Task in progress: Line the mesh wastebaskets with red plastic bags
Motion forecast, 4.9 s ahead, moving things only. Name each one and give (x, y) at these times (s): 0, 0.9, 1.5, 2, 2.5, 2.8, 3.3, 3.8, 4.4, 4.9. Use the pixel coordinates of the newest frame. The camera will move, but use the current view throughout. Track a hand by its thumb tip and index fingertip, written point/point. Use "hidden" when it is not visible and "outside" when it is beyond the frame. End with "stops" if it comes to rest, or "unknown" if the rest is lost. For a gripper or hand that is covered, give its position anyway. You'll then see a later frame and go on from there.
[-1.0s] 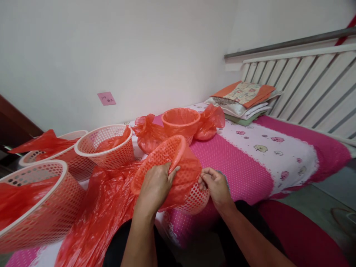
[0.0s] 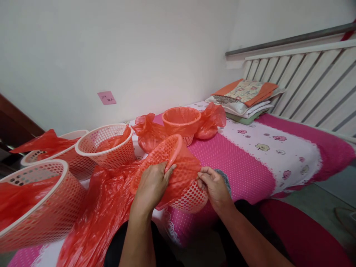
pink mesh wastebasket with red bag liner: (173, 175) (171, 176) (172, 177) (174, 177) (172, 177) (167, 182) (167, 172) (171, 171) (171, 172) (174, 172)
left hand: (175, 165)/(168, 178) (166, 163)/(159, 177) (163, 166)/(155, 178) (163, 168)/(155, 179) (165, 171)/(153, 150) (164, 167)/(156, 158) (165, 161)/(163, 168) (174, 163)/(170, 170) (173, 164)/(170, 173) (176, 166)/(171, 177)
right hand: (197, 173)/(198, 174) (195, 185)/(192, 174) (196, 183)/(194, 174) (196, 185)/(195, 173) (195, 187)/(197, 177) (189, 195)/(190, 183) (193, 183)/(192, 174) (196, 177)/(197, 180) (200, 170)/(201, 174) (202, 169)/(204, 172)

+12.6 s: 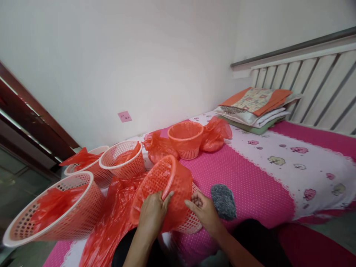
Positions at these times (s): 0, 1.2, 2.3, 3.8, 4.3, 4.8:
pink mesh wastebasket with red bag liner: (169, 194) (168, 197) (168, 196) (192, 204) (190, 202) (184, 194)
left hand: (169, 192)/(166, 204) (168, 196)/(165, 207) (167, 193)/(164, 206) (151, 196)/(153, 187) (161, 198)/(157, 185) (135, 206)/(141, 197)
right hand: (186, 200)/(191, 204) (189, 190)/(192, 193) (186, 201)/(189, 203) (227, 179)/(223, 170) (217, 183)/(214, 172) (225, 182)/(220, 175)

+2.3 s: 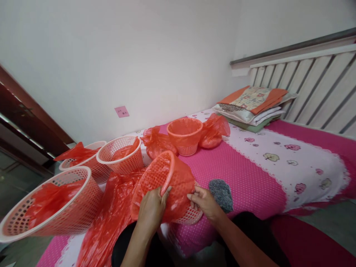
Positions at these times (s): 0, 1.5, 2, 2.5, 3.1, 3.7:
pink mesh wastebasket with red bag liner: (167, 190) (192, 198) (190, 196) (184, 188) stops
left hand: (167, 187)/(165, 200) (151, 190)/(153, 182) (162, 192)/(157, 179) (135, 200)/(140, 192) (150, 209)/(153, 206) (161, 203)/(163, 200)
right hand: (186, 194)/(189, 197) (227, 173)/(222, 165) (217, 177)/(213, 166) (224, 175)/(219, 169) (220, 189)/(217, 197) (212, 192)/(207, 193)

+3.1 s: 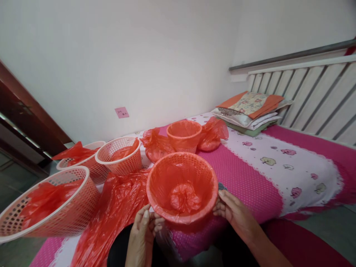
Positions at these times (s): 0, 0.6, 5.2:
pink mesh wastebasket with red bag liner: (183, 189) (182, 188) (227, 142)
left hand: (149, 210)/(151, 207) (160, 204)/(161, 201) (143, 225)/(144, 221)
right hand: (218, 191)/(216, 199) (211, 194)/(205, 195) (234, 145)/(234, 146)

